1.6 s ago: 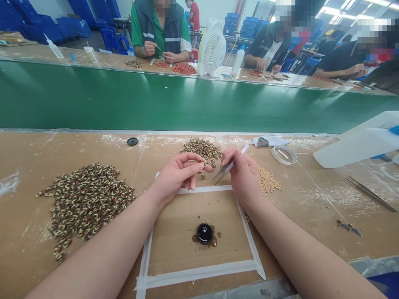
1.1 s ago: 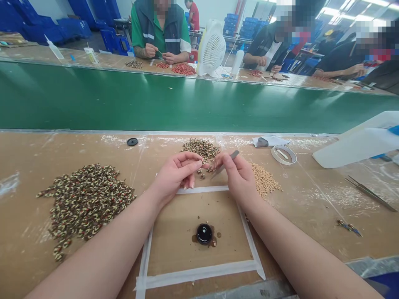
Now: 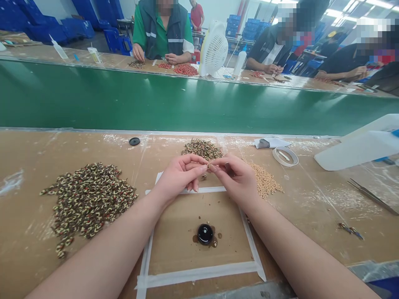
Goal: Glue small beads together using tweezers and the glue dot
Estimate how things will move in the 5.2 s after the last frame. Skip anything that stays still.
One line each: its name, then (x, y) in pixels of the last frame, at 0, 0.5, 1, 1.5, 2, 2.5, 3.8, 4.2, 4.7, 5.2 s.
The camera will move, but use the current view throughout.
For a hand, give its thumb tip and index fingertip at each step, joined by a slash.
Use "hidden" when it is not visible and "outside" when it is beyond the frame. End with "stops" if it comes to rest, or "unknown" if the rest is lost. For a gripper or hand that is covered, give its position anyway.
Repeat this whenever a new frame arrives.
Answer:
metal tweezers: (228, 169) (229, 170) (228, 168) (227, 172) (230, 170) hidden (231, 161) (266, 138) (253, 147) (252, 147)
left hand: (208, 167)/(206, 165) (209, 166)/(202, 165) (208, 165)/(204, 163) (207, 164)/(202, 161) (204, 161)/(201, 159) (191, 150)/(195, 159) (214, 175)/(207, 190) (210, 170)/(200, 189) stops
right hand: (212, 166)/(209, 167) (212, 166)/(210, 168) (212, 166)/(210, 162) (209, 169)/(207, 167) (213, 165)/(211, 164) (216, 160)/(210, 157) (220, 159)/(213, 171) (256, 135)/(251, 148) (246, 144)/(244, 154) (246, 144)/(245, 154)

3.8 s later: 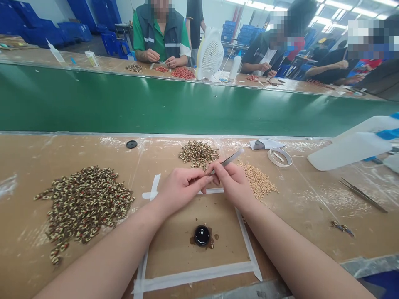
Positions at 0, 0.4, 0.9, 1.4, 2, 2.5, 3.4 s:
metal tweezers: (226, 163) (260, 140) (248, 149) (247, 149) (234, 166) (232, 164) (236, 165)
tiny beige bead: hidden hidden hidden hidden (205, 174) (206, 165) (210, 166)
left hand: (210, 177)/(204, 192) (206, 172)/(197, 191) (205, 169)/(198, 186) (206, 171)/(198, 188) (208, 168)/(208, 184) (204, 164)/(202, 174) (208, 167)/(206, 173)
right hand: (215, 161)/(209, 173) (251, 138)/(246, 150) (242, 146)/(240, 156) (242, 146)/(240, 155) (221, 169)/(215, 172) (216, 166)/(212, 168) (216, 166)/(213, 170)

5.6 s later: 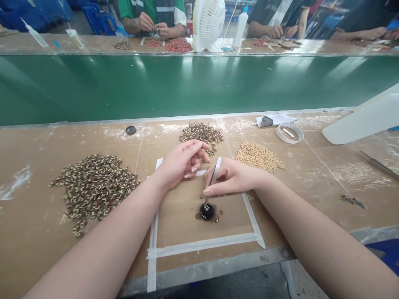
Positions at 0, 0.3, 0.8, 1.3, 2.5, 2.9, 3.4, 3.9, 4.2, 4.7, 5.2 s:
metal tweezers: (213, 180) (213, 179) (212, 183) (211, 183) (213, 185) (213, 182) (220, 165) (224, 141) stops
small brown and cream bead piece: hidden hidden hidden hidden hidden (168, 168) (202, 170) (204, 163) stops
tiny beige bead: (206, 208) (206, 209) (209, 213) (209, 214) (211, 214) (211, 212) (212, 192) (207, 158) hidden hidden hidden
left hand: (204, 143)/(208, 149) (206, 146)/(207, 151) (166, 143)/(162, 154) (133, 185)/(133, 189) (136, 184)/(133, 186) (168, 170)/(163, 169) (204, 170)/(202, 167) (205, 166)/(200, 156) (206, 166)/(201, 157) (207, 166)/(201, 157) (207, 163)/(198, 157)
right hand: (205, 196)/(213, 197) (205, 193)/(215, 195) (205, 197)/(218, 198) (206, 197)/(223, 196) (208, 197)/(226, 196) (209, 195)/(224, 196) (212, 174)/(223, 180) (209, 146)/(221, 159) (210, 146)/(221, 158) (208, 147)/(221, 159) (211, 146)/(226, 160)

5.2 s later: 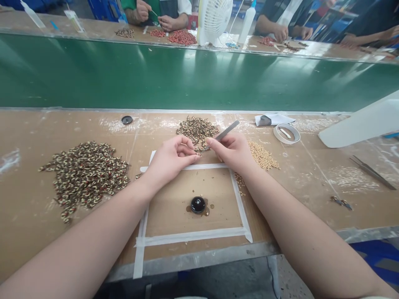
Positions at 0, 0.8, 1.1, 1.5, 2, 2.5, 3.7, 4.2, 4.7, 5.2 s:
left hand: (201, 157)/(192, 151) (202, 154)/(182, 150) (202, 154)/(179, 151) (201, 154)/(177, 152) (201, 154)/(178, 153) (201, 155)/(177, 154) (202, 159)/(186, 159) (202, 161)/(190, 160) stops
right hand: (206, 139)/(220, 155) (206, 138)/(221, 155) (206, 138)/(221, 155) (207, 138)/(221, 155) (208, 138)/(218, 154) (208, 138)/(216, 152) (203, 139)/(211, 150) stops

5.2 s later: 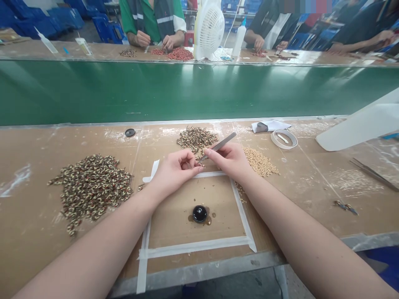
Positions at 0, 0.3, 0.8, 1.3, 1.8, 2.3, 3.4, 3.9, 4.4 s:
metal tweezers: (218, 147) (218, 147) (217, 147) (217, 146) (217, 146) (248, 126) (247, 125) (243, 131) (237, 138)
left hand: (203, 168)/(191, 168) (203, 168)/(193, 167) (203, 167)/(193, 167) (203, 167)/(194, 167) (203, 167)/(192, 168) (187, 160)/(188, 161) (199, 162)/(195, 164) unknown
right hand: (203, 150)/(207, 159) (202, 150)/(208, 159) (203, 149)/(210, 159) (203, 149)/(209, 159) (203, 149)/(209, 159) (237, 125)/(233, 134) (228, 125)/(234, 141) unknown

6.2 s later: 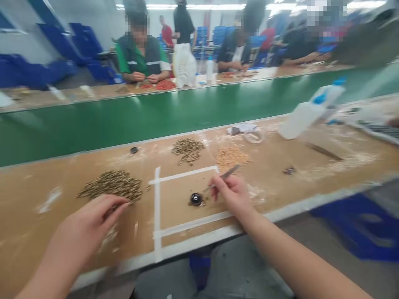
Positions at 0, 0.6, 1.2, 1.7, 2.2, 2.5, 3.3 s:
metal tweezers: (221, 178) (214, 184) (209, 185) (214, 182) (206, 184) stops
small brown and cream bead piece: hidden hidden (159, 192) (188, 202) (193, 203) stops
right hand: (209, 175)/(207, 187) (203, 184)/(203, 196) (197, 187)/(199, 196) (202, 181)/(202, 192) (198, 181)/(199, 192) (196, 182)/(198, 195) (198, 179)/(199, 190)

